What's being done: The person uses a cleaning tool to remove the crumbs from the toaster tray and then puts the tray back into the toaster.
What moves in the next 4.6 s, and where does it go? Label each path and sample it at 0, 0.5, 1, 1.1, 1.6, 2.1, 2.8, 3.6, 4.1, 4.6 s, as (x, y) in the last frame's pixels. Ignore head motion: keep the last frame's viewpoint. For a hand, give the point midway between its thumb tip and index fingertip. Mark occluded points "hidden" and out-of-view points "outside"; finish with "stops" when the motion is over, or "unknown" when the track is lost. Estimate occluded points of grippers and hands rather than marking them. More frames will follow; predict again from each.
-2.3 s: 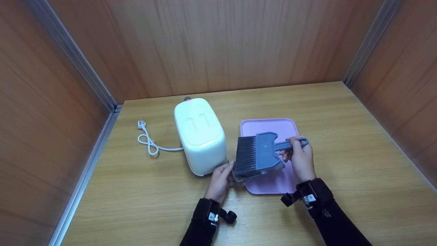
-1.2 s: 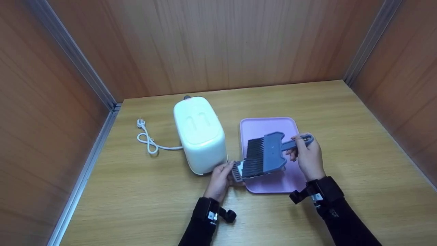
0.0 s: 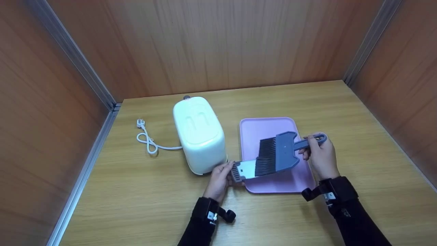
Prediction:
blue hand brush with black bristles: (285, 152) (291, 152) (297, 151) (298, 151) (303, 152) (306, 152) (311, 153) (315, 155) (322, 138) (288, 141)
right hand: (305, 137) (312, 138) (319, 137) (320, 138) (325, 140) (328, 141) (334, 144) (340, 146) (350, 134) (315, 136)

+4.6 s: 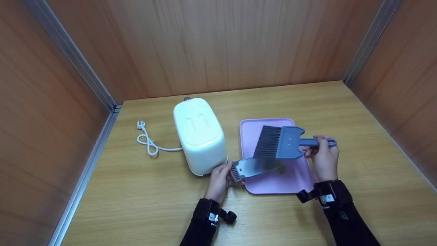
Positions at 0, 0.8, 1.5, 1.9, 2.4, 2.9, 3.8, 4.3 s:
blue hand brush with black bristles: (288, 142) (272, 152) (276, 153) (280, 153) (284, 154) (290, 156) (301, 158) (304, 160)
metal toaster crumb tray: (253, 167) (237, 171) (240, 169) (244, 168) (247, 168) (251, 166) stops
right hand: (315, 136) (295, 142) (299, 143) (302, 142) (307, 144) (313, 144) (325, 148) (328, 149)

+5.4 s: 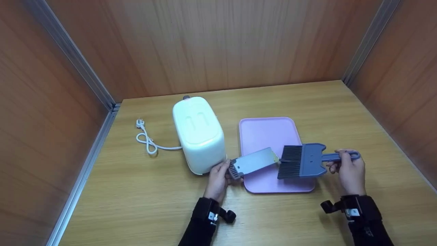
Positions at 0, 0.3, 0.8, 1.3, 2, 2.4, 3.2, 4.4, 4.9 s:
blue hand brush with black bristles: (311, 161) (317, 153) (299, 142) (273, 146) (274, 151) (276, 151) (292, 152) (303, 159) (307, 160)
metal toaster crumb tray: (253, 163) (253, 162) (253, 163) (239, 169) (242, 169) (241, 168) (250, 163) stops
right hand: (337, 152) (344, 145) (327, 136) (299, 139) (297, 143) (299, 144) (316, 146) (329, 152) (333, 154)

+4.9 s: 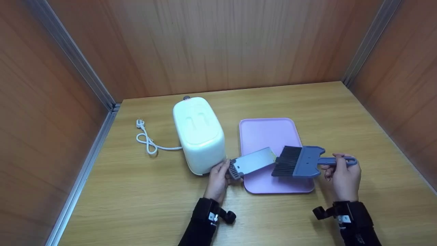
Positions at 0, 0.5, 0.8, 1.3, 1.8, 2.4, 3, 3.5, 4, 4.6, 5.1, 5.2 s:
blue hand brush with black bristles: (307, 161) (309, 163) (313, 158) (302, 146) (274, 148) (269, 153) (279, 151) (283, 151) (288, 150) (295, 147) stops
metal toaster crumb tray: (253, 162) (253, 162) (253, 162) (252, 162) (239, 167) (236, 169) (242, 167) (246, 166) (250, 164) stops
right hand: (334, 155) (337, 156) (342, 152) (330, 139) (296, 138) (291, 142) (300, 140) (305, 140) (310, 138) (315, 135) stops

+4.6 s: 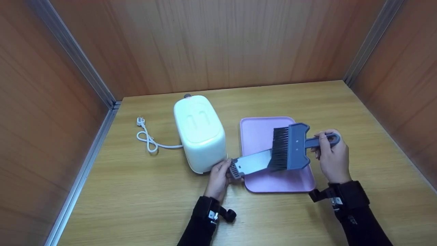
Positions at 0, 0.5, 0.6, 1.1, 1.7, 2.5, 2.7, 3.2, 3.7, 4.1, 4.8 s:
blue hand brush with black bristles: (296, 146) (298, 145) (298, 145) (299, 145) (301, 146) (305, 147) (307, 147) (313, 145) (300, 139) (275, 144) (272, 149)
metal toaster crumb tray: (253, 163) (252, 163) (252, 163) (253, 164) (253, 163) (253, 164) (253, 163) (253, 163) (252, 164) (239, 167) (239, 168)
right hand: (316, 134) (316, 134) (316, 134) (316, 135) (318, 136) (326, 136) (327, 136) (335, 135) (325, 129) (300, 135) (294, 141)

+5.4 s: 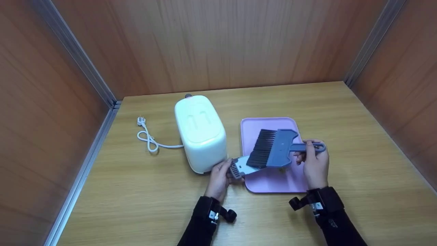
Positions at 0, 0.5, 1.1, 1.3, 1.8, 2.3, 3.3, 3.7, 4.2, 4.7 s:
blue hand brush with black bristles: (281, 148) (291, 148) (299, 148) (302, 148) (305, 150) (307, 152) (314, 154) (315, 142) (277, 144) (269, 147)
metal toaster crumb tray: (244, 166) (251, 164) (251, 162) (252, 162) (252, 161) (252, 161) (253, 161) (253, 162) (245, 167) (238, 169)
right hand: (304, 141) (316, 141) (323, 142) (326, 142) (330, 144) (332, 145) (341, 149) (344, 138) (303, 137) (290, 139)

